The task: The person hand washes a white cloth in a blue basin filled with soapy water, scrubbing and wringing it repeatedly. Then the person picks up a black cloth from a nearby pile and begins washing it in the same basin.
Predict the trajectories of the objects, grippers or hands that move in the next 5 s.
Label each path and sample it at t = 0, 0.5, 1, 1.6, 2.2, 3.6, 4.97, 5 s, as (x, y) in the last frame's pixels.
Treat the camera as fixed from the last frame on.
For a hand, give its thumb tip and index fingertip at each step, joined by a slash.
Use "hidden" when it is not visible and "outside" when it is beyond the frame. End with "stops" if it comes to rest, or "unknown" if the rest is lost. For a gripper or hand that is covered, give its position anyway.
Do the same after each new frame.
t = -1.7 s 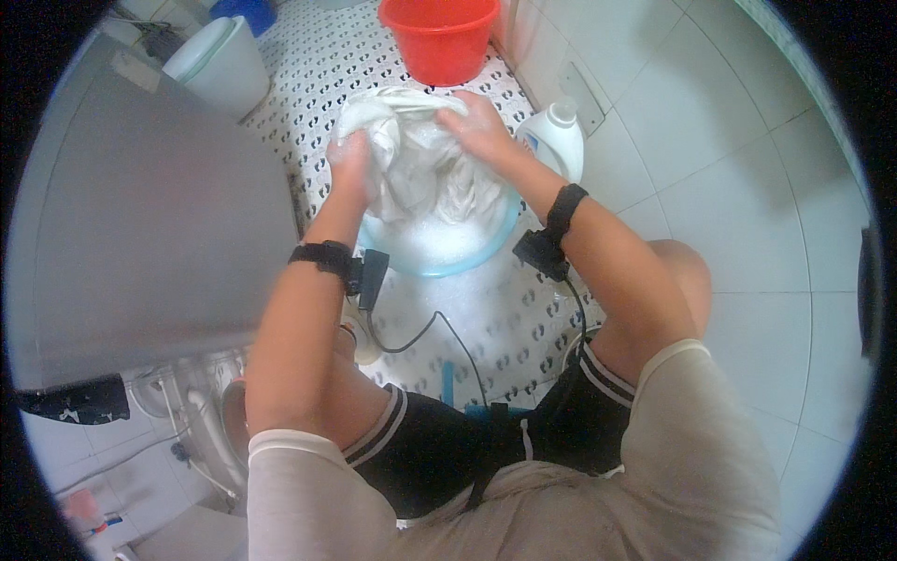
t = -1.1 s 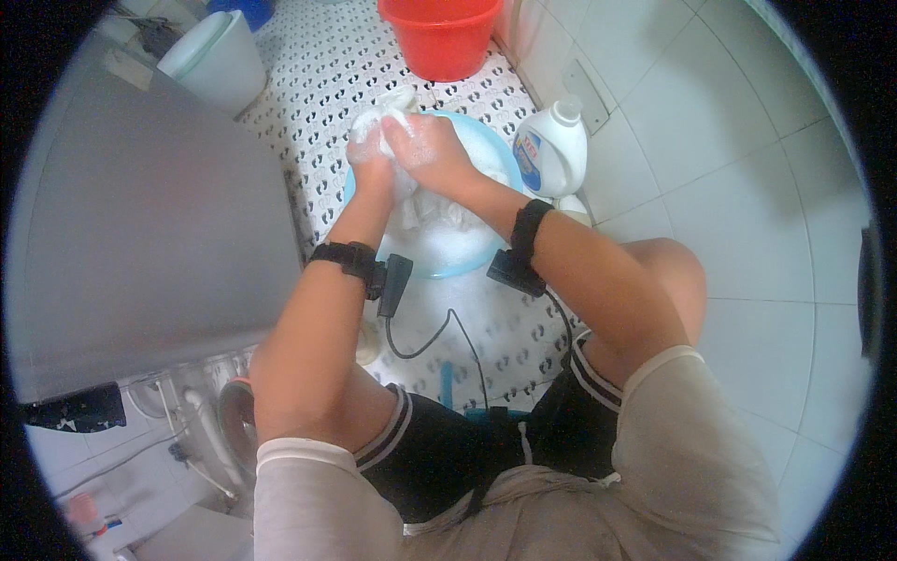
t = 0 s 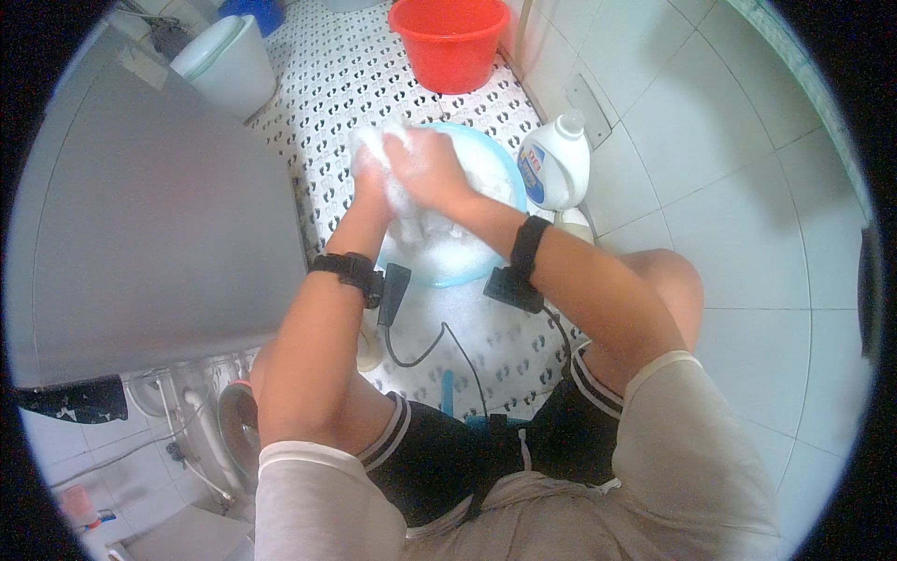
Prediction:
white cloth: (399, 180) (404, 167) (409, 147) (409, 136) (413, 125) (415, 137) (413, 154) (411, 154)
left hand: (369, 134)/(406, 129) (351, 133)/(392, 119) (355, 105)/(398, 88) (337, 117)/(334, 113) (428, 176)/(406, 125) (365, 118)/(399, 110) (422, 146)/(401, 121) (423, 149)/(402, 123)
right hand: (395, 132)/(403, 144) (408, 131)/(418, 150) (426, 233)/(427, 173) (459, 140)/(447, 122) (413, 118)/(432, 88) (457, 118)/(434, 116) (431, 120)/(416, 128) (430, 120)/(415, 127)

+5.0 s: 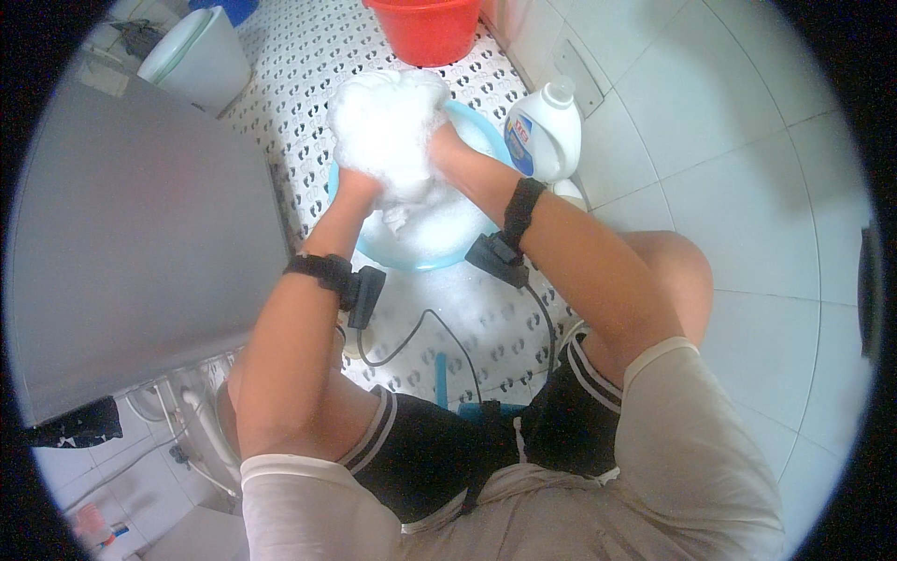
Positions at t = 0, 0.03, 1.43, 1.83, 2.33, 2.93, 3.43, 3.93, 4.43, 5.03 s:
white cloth: (390, 132) (388, 132) (402, 114) (416, 114) (417, 94) (404, 104) (397, 124) (384, 123) (382, 120) (398, 120)
left hand: (400, 123)/(377, 98) (400, 126)/(377, 100) (387, 137)/(374, 119) (412, 133)/(379, 88) (332, 95)/(368, 100) (327, 97)/(385, 85) (379, 99)/(384, 87) (375, 118)/(367, 101) (387, 117)/(375, 86) (402, 133)/(388, 98)
right hand: (406, 95)/(392, 104) (405, 95)/(391, 104) (367, 100)/(370, 102) (414, 95)/(405, 94) (435, 44)/(409, 47) (413, 76)/(388, 81) (393, 107)/(396, 91) (362, 124)/(361, 101) (362, 120)/(341, 100) (383, 105)/(382, 83)

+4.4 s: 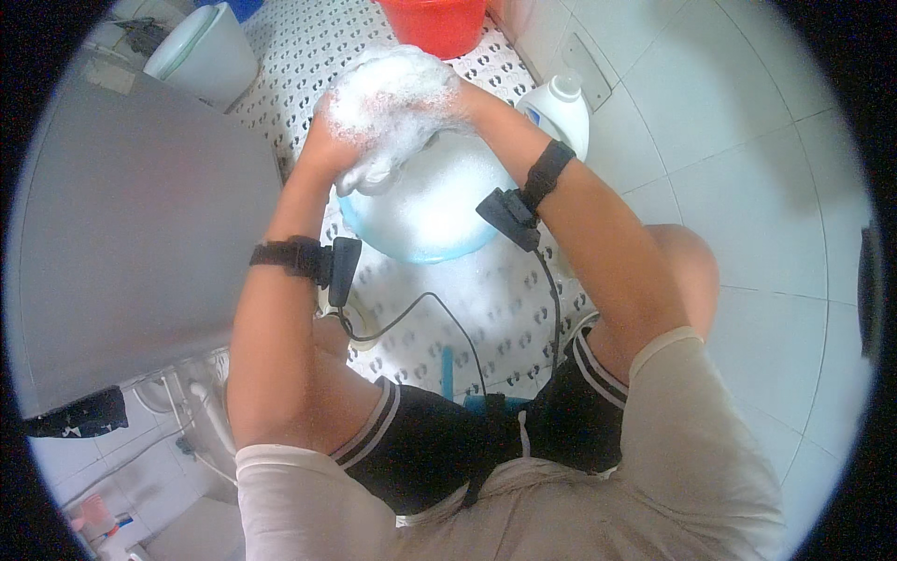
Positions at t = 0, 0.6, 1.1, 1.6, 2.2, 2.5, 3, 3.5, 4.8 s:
white cloth: (390, 112) (406, 113) (405, 116) (404, 125) (394, 121) (367, 103) (400, 91) (404, 93) (392, 111)
left hand: (394, 110)/(383, 79) (410, 125)/(396, 92) (420, 129)/(406, 99) (425, 146)/(401, 111) (408, 113)/(383, 86) (358, 84)/(334, 77) (373, 90)/(389, 81) (418, 82)/(383, 65) (368, 85)/(370, 77)
right hand: (370, 113)/(349, 93) (390, 98)/(389, 77) (389, 103)/(390, 83) (395, 88)/(390, 88) (397, 65)/(404, 70) (389, 121)/(427, 101) (394, 90)/(407, 63) (398, 94)/(398, 86) (394, 105)/(423, 66)

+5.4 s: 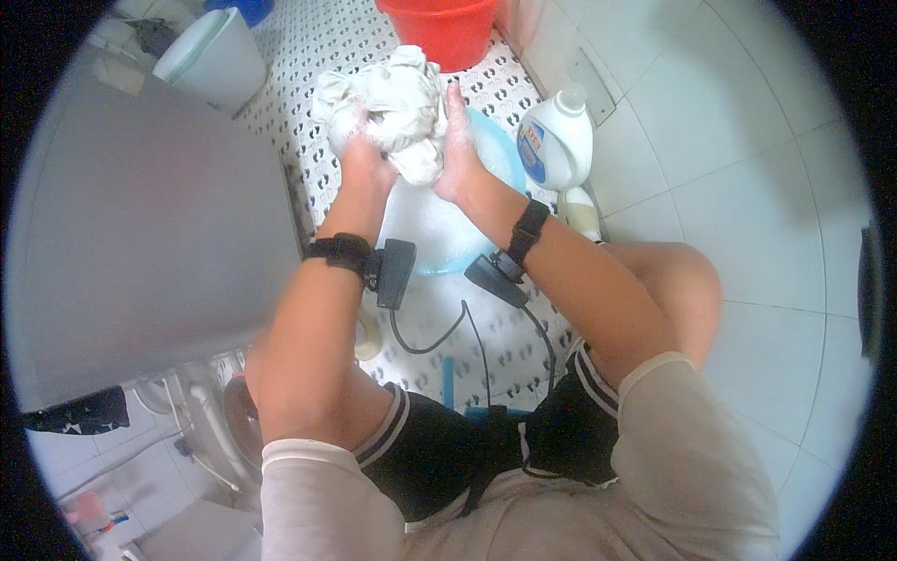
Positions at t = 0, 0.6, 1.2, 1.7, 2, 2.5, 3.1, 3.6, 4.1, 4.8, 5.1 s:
white cloth: (392, 109) (410, 136) (403, 173) (412, 122) (432, 110) (420, 123) (407, 137) (410, 135) (401, 146) (412, 117) (394, 134)
left hand: (350, 101)/(374, 91) (373, 102)/(405, 99) (405, 127)/(413, 138) (342, 94)/(367, 111) (340, 105)/(400, 111) (403, 100)/(363, 80) (384, 106)/(394, 105) (386, 88)/(374, 82) (376, 111)/(379, 109) (381, 83)/(390, 78) (367, 98)/(369, 94)
right hand: (451, 83)/(395, 92) (440, 82)/(420, 84) (393, 150)/(392, 128) (439, 89)/(431, 76) (471, 77)/(442, 71) (426, 99)/(418, 93) (396, 101)/(400, 101) (402, 101)/(396, 99) (391, 113)/(391, 109) (397, 104)/(396, 84) (380, 108)/(384, 98)

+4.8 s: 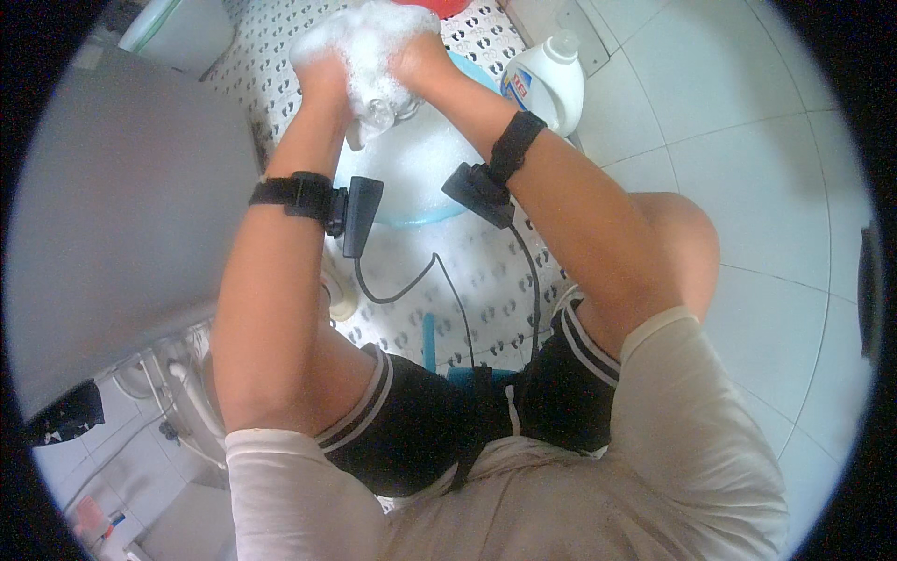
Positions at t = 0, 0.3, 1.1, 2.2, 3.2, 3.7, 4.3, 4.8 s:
white cloth: (370, 67) (350, 86) (374, 52) (296, 61) (309, 97) (314, 127) (278, 173) (228, 254)
left hand: (334, 34)/(345, 30) (320, 52)/(324, 48) (305, 94)/(329, 99) (252, 68)/(288, 55) (246, 89)/(290, 74) (233, 161)/(266, 123) (209, 218)/(221, 187) (197, 319)/(189, 280)
right hand: (352, 55)/(352, 34) (331, 59)/(336, 49) (416, 3)/outside (394, 40)/(386, 51) (326, 42)/(327, 54) (325, 58)/(305, 76) (276, 107)/(264, 143) (206, 185)/(215, 212)

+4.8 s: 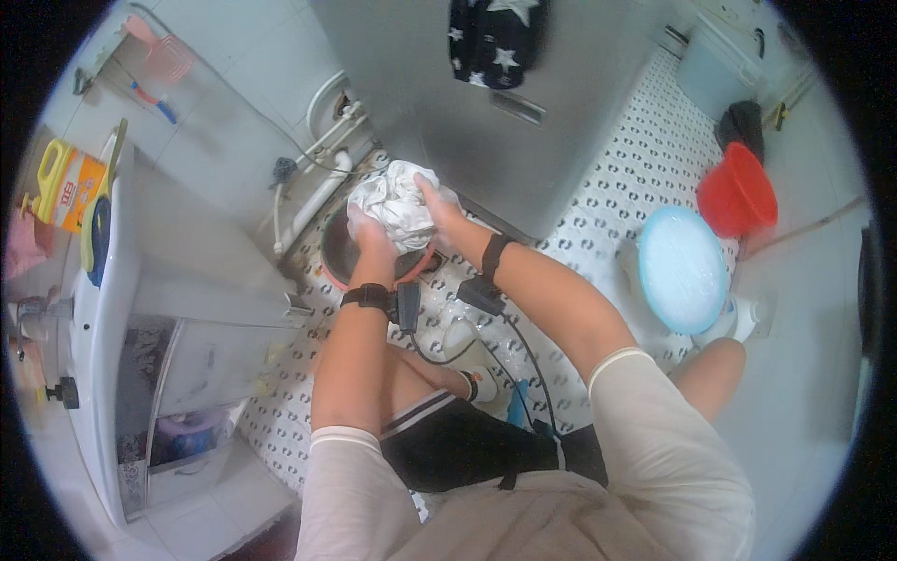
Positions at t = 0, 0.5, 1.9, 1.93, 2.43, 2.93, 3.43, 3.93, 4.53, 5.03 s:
white cloth: (398, 205) (381, 224) (381, 224) (381, 224) (381, 224) (381, 224) (381, 224) hidden hidden hidden
black garment with drawstring: hidden hidden outside outside outside outside hidden hidden (748, 31) (788, 183)
left hand: (355, 200)/(376, 185) (385, 199)/(389, 198) outside unknown

